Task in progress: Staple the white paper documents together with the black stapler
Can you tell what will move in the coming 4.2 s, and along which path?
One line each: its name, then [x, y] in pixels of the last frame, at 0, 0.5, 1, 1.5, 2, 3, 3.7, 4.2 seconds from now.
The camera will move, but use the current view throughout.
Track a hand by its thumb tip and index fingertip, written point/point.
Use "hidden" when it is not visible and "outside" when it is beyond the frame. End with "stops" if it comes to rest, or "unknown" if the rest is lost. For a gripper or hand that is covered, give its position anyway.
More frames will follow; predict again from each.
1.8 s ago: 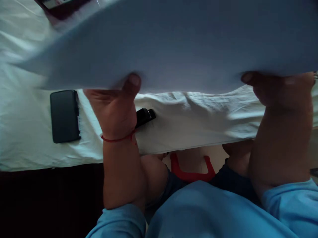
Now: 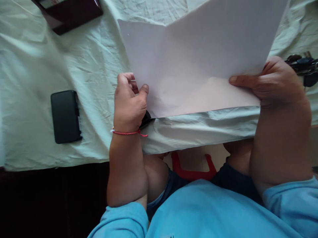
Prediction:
stack of white papers: [199, 66] [200, 69] [204, 70] [201, 70] [203, 73] [210, 70] [207, 73] [201, 62]

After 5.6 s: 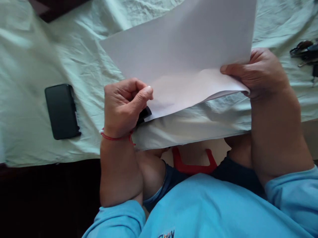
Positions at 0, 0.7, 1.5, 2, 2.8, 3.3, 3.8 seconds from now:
stack of white papers: [189, 58] [190, 59] [194, 62] [201, 50] [196, 41] [202, 41] [198, 40]
black stapler: [142, 116] [141, 118] [144, 118] [134, 120] stops
left hand: [150, 90]/[151, 100] [155, 90]/[151, 102] [156, 93]/[154, 102] [139, 86]/[137, 87] [156, 92]/[143, 101] [152, 87]/[143, 98] [137, 75]/[136, 93]
right hand: [220, 73]/[222, 65] [222, 74]/[224, 66] [219, 68]/[219, 65] [231, 62]/[234, 52] [234, 54]/[239, 46] [235, 52]/[241, 44] [234, 52]/[236, 46]

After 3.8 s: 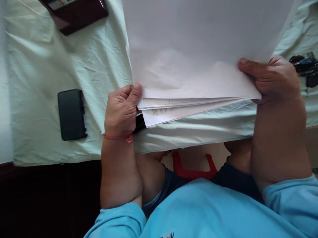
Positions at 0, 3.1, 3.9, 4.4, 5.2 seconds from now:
stack of white papers: [201, 53] [184, 59] [189, 75] [206, 62] [193, 50]
left hand: [146, 82]/[143, 98] [136, 90]/[131, 83] [142, 87]/[136, 85] [158, 96]/[153, 91] [151, 91]/[145, 88]
right hand: [233, 63]/[236, 57] [247, 71]/[265, 36] [239, 76]/[254, 50] [226, 78]/[245, 55] [227, 74]/[233, 73]

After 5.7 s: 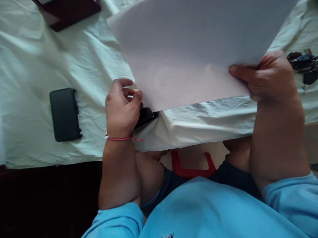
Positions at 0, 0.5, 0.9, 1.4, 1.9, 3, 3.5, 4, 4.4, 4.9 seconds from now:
stack of white papers: [196, 50] [193, 55] [194, 56] [196, 64] [203, 55] [195, 53] [190, 57] [189, 50] [195, 46] [192, 51]
left hand: [142, 93]/[134, 84] [139, 94]/[133, 84] [136, 102]/[139, 90] [141, 102]/[144, 95] [142, 85]/[139, 88] [140, 86]/[135, 100] [136, 76]/[135, 94] [145, 84]/[143, 95] [151, 90]/[141, 104] [137, 87]/[139, 90]
right hand: [224, 71]/[231, 70] [223, 74]/[229, 72] [223, 74]/[228, 72] [221, 72]/[224, 71] [229, 63]/[237, 61] [227, 62]/[231, 59] [225, 62]/[225, 63] [228, 59]/[228, 59] [229, 57]/[230, 57] [227, 60]/[229, 63]

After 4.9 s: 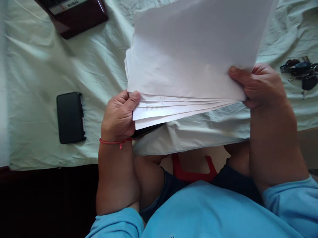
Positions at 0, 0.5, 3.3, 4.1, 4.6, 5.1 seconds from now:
stack of white papers: [194, 59] [191, 58] [196, 68] [186, 49] [203, 46] [197, 58]
left hand: [141, 92]/[143, 95] [146, 91]/[141, 92] [150, 89]/[142, 81] [144, 84]/[131, 87] [147, 84]/[142, 94] [149, 100]/[143, 90]
right hand: [226, 68]/[229, 70] [227, 65]/[228, 72] [221, 78]/[235, 65] unknown

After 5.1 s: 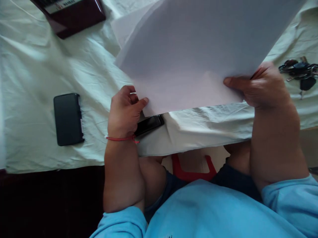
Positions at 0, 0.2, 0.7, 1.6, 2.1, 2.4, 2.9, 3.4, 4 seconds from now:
stack of white papers: [196, 58] [196, 59] [197, 59] [195, 68] [197, 77] [198, 77] [197, 75] [199, 75] [200, 75]
left hand: [149, 100]/[143, 91] [147, 99]/[139, 89] [149, 103]/[137, 89] [147, 101]/[138, 91] [147, 102]/[140, 92] [150, 103]/[143, 93] [153, 105]/[149, 108] [147, 98]/[145, 98] [149, 97]/[144, 89]
right hand: [222, 84]/[229, 78] [222, 86]/[228, 78] [225, 86]/[234, 80] [224, 87]/[227, 83] [222, 84]/[220, 84] [223, 81]/[223, 83] [223, 80]/[224, 83] [223, 80]/[225, 81] [223, 78]/[223, 78]

